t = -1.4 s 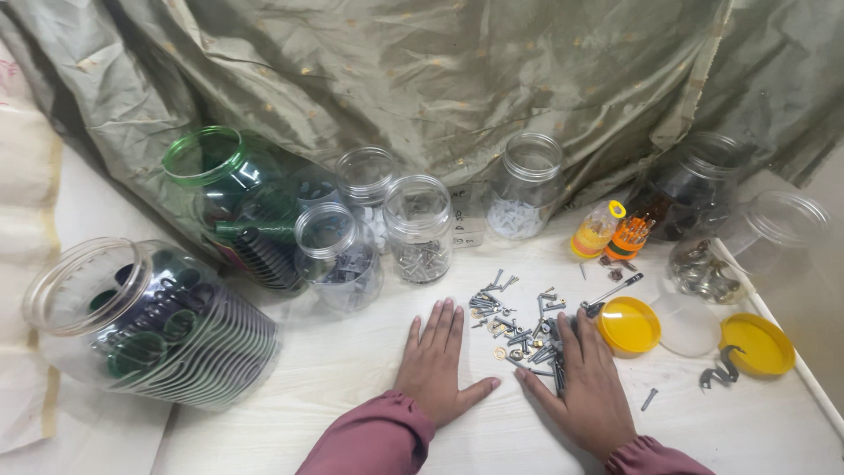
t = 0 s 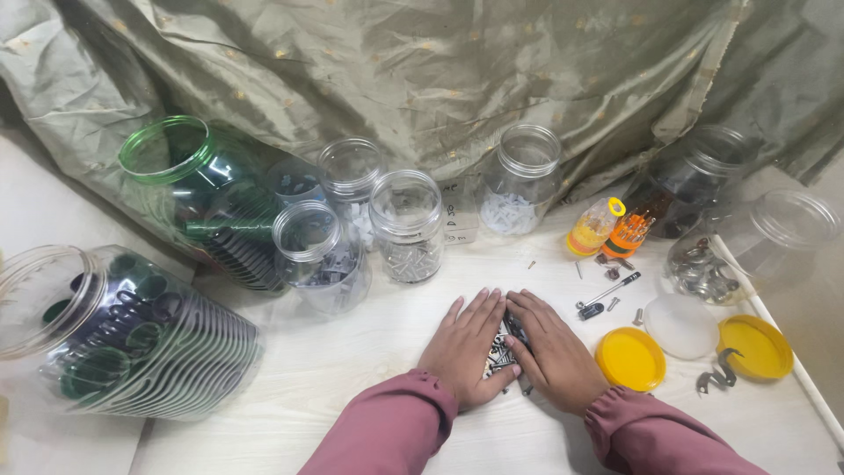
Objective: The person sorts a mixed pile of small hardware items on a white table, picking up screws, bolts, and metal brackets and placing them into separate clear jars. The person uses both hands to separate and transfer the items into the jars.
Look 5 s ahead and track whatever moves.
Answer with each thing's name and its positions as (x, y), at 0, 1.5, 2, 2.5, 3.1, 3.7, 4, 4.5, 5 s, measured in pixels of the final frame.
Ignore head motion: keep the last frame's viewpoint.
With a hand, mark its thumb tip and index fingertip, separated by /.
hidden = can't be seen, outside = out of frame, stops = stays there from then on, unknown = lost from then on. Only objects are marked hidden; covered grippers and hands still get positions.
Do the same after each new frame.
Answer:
pile of mixed screws and bolts: (505, 347) (510, 360) (509, 365) (498, 362) (510, 360) stops
small metal screw: hidden hidden hidden hidden hidden (490, 343) (489, 357) (474, 365) (479, 383)
left hand: (516, 370)/(498, 300) (474, 364)/(457, 322) (478, 415)/(461, 349) (474, 432)/(456, 360) (453, 418)/(453, 361) (504, 366)/(502, 348) (500, 372)/(504, 370) (476, 373)/(488, 377) (480, 383)/(489, 388)
right hand: (510, 342)/(509, 303) (525, 307)/(520, 286) (514, 334)/(517, 328) (503, 338)/(506, 332) (508, 340)/(507, 334) (505, 356)/(504, 343) (507, 370)/(501, 361) (494, 376)/(487, 362) (492, 366)/(482, 366)

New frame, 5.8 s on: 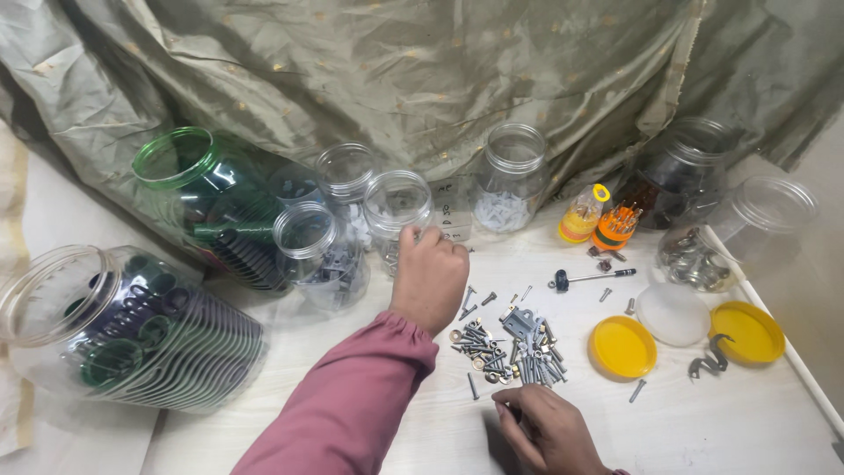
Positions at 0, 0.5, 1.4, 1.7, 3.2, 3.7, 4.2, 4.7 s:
left hand: (456, 263)/(457, 261) (473, 214)/(471, 217) (404, 203)/(399, 207) (406, 202)/(401, 205) (482, 381)/(440, 318) (460, 376)/(435, 325) (429, 345)/(436, 323) (422, 344)/(431, 324)
right hand: (504, 414)/(503, 402) (506, 414)/(504, 402) (506, 409)/(503, 396) (507, 403)/(503, 389) (549, 366)/(562, 360) (549, 375)/(554, 356) (545, 389)/(543, 377) (532, 335)/(528, 325)

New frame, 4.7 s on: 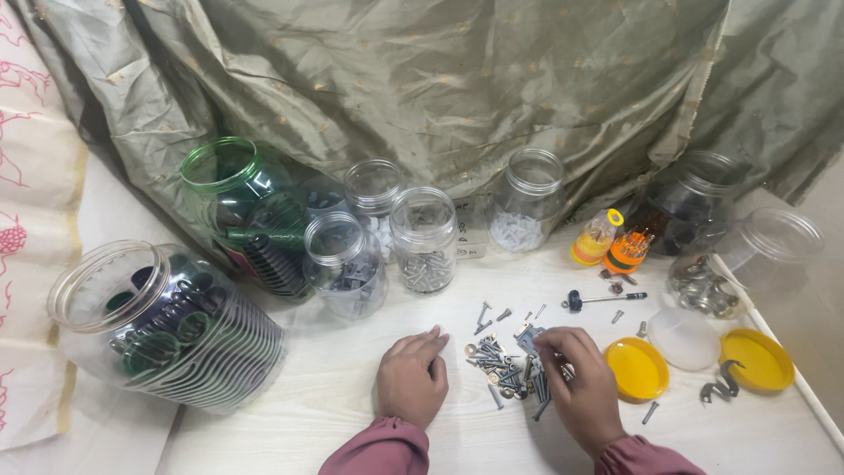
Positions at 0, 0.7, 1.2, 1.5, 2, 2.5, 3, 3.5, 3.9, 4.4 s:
left hand: (435, 357)/(445, 339) (433, 357)/(444, 339) (433, 357)/(444, 338) (434, 357)/(446, 338) (460, 370)/(448, 339) (463, 377)/(446, 338) (458, 373)/(446, 337) (457, 373)/(448, 334) (470, 384)/(451, 339) (504, 405)/(451, 327)
right hand: (543, 352)/(540, 342) (545, 182)/(546, 172) (543, 176)/(546, 164) (544, 302)/(543, 292) (542, 356)/(539, 342) (540, 363)/(540, 355) (553, 366)/(556, 342) (556, 431)/(558, 395) (547, 418)/(549, 403) (512, 373)/(515, 366)

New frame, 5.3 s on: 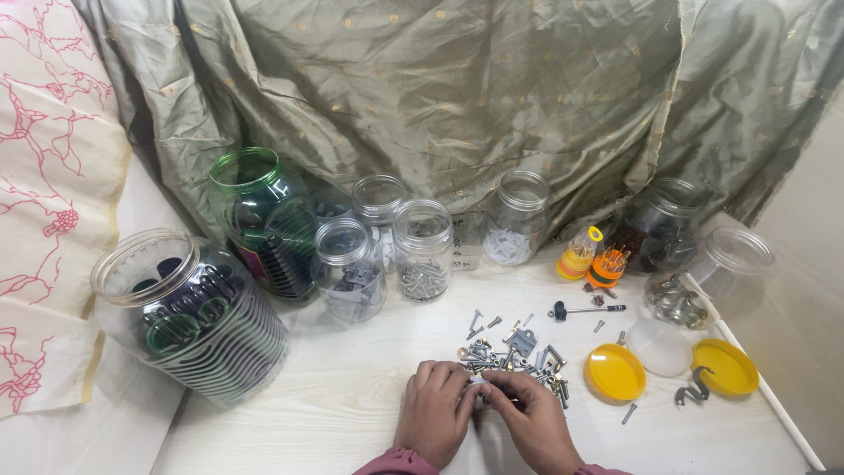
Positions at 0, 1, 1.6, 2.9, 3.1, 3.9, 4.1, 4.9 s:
white plastic wall plug: (476, 380) (531, 199) hidden hidden hidden hidden hidden hidden
thin metal screw: hidden hidden hidden hidden hidden (513, 394) (526, 392) (566, 323)
left hand: (476, 391)/(469, 380) (476, 366)/(455, 342) (479, 379)/(455, 346) (465, 374)/(467, 367) (464, 374)/(467, 366) stops
right hand: (487, 390)/(484, 378) (532, 204)/(533, 196) (524, 217)/(531, 208) (508, 420)/(505, 394) (523, 417)/(511, 393) (523, 401)/(523, 390) (537, 400)/(535, 386) (585, 323)/(579, 320)

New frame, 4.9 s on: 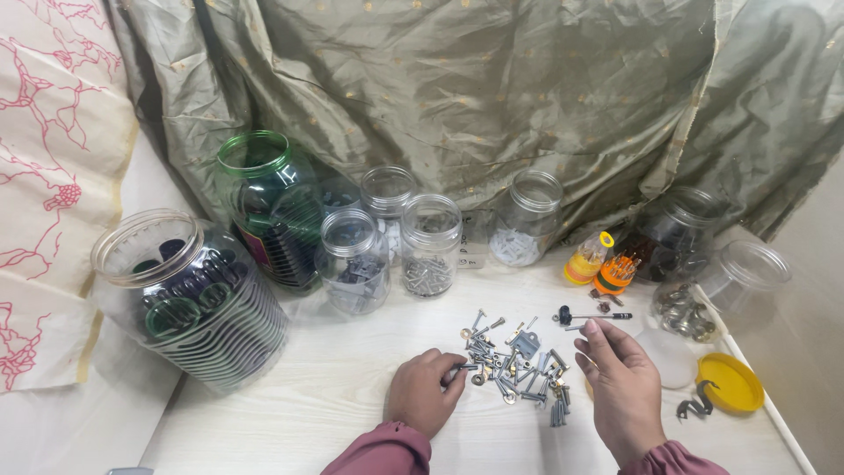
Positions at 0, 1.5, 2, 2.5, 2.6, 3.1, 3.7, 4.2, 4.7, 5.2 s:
clear jar of small screws: (430, 248) (430, 248) (430, 248) (462, 284) (471, 286) (471, 306) (475, 316) stops
left hand: (463, 373)/(464, 366) (463, 364)/(456, 363) (465, 365)/(455, 359) (413, 288)/(428, 312) (421, 276)/(452, 311) (445, 267)/(477, 284) (455, 273)/(477, 300) (471, 287)/(426, 329) (469, 284)/(424, 325) (470, 289)/(421, 323)
right hand: (595, 330)/(588, 326) (499, 230)/(494, 218) (461, 275)/(448, 235) (479, 310)/(476, 293) (485, 324)/(481, 309) (491, 336)/(470, 309) (494, 335)/(486, 311) (500, 343)/(482, 307) (507, 344)/(487, 310) (501, 348)/(503, 316)

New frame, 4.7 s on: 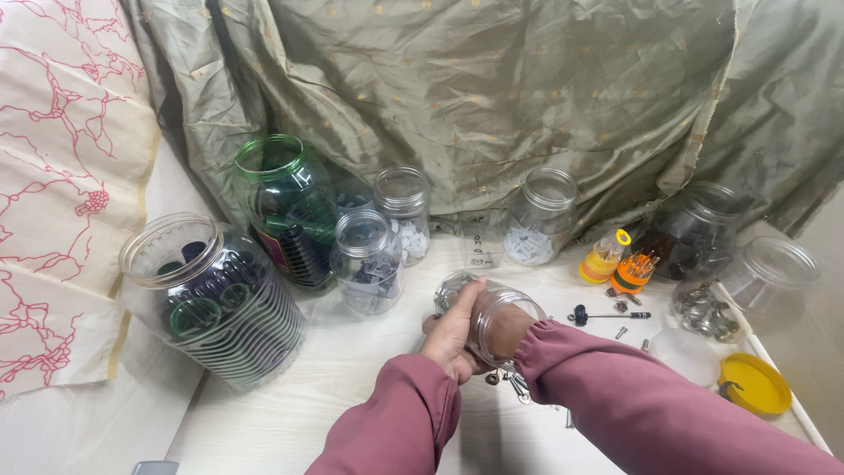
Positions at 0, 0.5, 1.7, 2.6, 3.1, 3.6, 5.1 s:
clear jar of small screws: (491, 314) (489, 315) (487, 307) (499, 223) (494, 226) (489, 230) (501, 236)
left hand: (481, 278)/(437, 320) (482, 283)/(434, 317) (475, 262)/(492, 292) (494, 175)/(493, 204) (481, 178)/(476, 204) (478, 184)/(475, 211) (496, 202)/(439, 230)
right hand: (521, 339)/(501, 305) (515, 342)/(517, 311) (477, 331)/(475, 309) (483, 237)/(474, 228) (483, 241)/(472, 234) (475, 245)/(464, 240) (478, 241)/(474, 229)

